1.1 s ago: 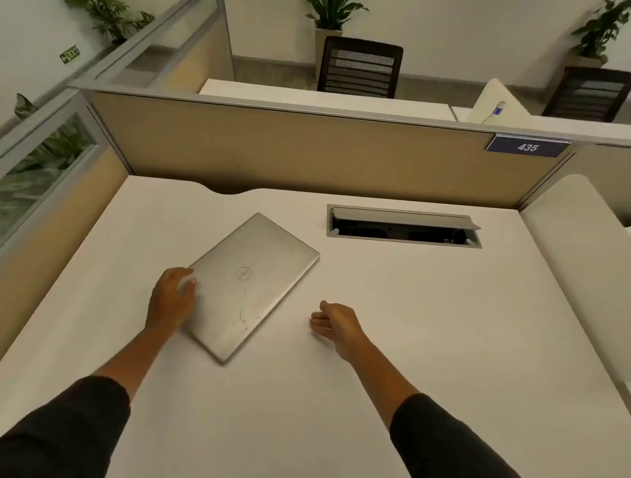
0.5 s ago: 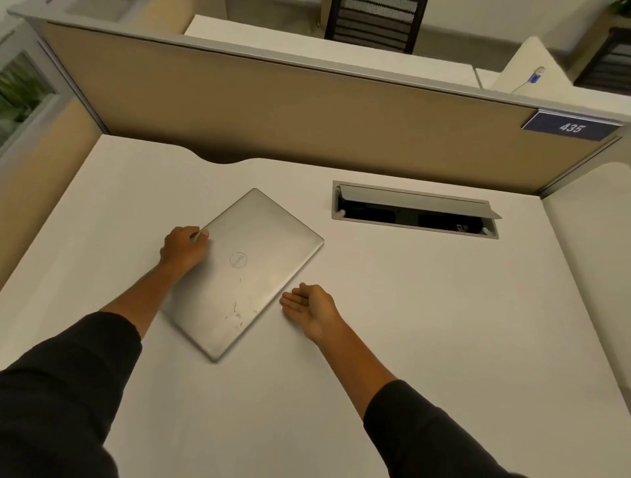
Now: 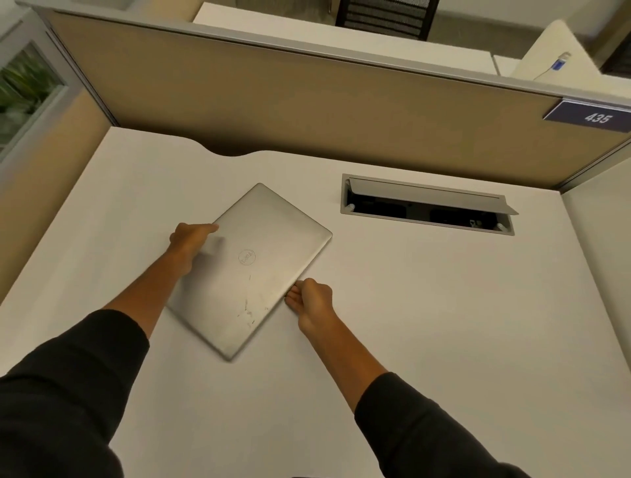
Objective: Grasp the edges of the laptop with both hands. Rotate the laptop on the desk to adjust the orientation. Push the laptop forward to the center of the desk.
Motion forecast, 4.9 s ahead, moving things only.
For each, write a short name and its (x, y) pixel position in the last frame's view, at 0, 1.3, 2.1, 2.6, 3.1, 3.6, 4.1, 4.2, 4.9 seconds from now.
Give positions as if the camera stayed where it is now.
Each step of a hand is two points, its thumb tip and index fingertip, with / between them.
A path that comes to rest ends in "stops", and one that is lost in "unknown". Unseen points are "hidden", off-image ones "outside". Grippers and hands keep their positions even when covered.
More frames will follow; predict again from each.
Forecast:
silver Dell laptop: (247, 259) (314, 281) (316, 281) (316, 282) (336, 280) (340, 281) (338, 279) (339, 279) (356, 270)
left hand: (217, 223)/(205, 230) (286, 320)/(288, 320) (250, 245)/(239, 239) (260, 252)/(256, 254) (268, 282)/(263, 281) (267, 278)/(261, 270) (279, 252)/(270, 253) (277, 247)/(269, 254) (267, 234)/(304, 257)
right hand: (298, 295)/(290, 287) (351, 232)/(352, 251) (389, 315)/(397, 318) (379, 311)/(381, 319) (411, 269)/(413, 278) (409, 294)/(419, 307) (405, 295)/(405, 308) (407, 291)/(407, 301) (435, 261)/(425, 274)

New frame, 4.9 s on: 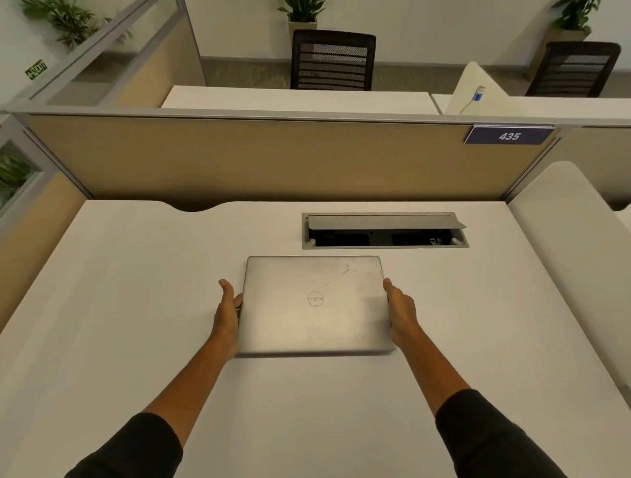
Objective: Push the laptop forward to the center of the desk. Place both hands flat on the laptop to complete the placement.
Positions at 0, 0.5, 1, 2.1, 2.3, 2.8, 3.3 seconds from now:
left hand: (222, 278)/(261, 295) (224, 277)/(264, 293) (226, 277)/(266, 295) (228, 286)/(267, 300) (227, 287)/(262, 299) (238, 285)/(261, 304) (324, 333)/(319, 306)
right hand: (388, 282)/(386, 295) (392, 281)/(386, 294) (392, 282)/(387, 293) (394, 290)/(390, 301) (394, 290)/(394, 301) (390, 294)/(388, 311) (327, 329)/(333, 301)

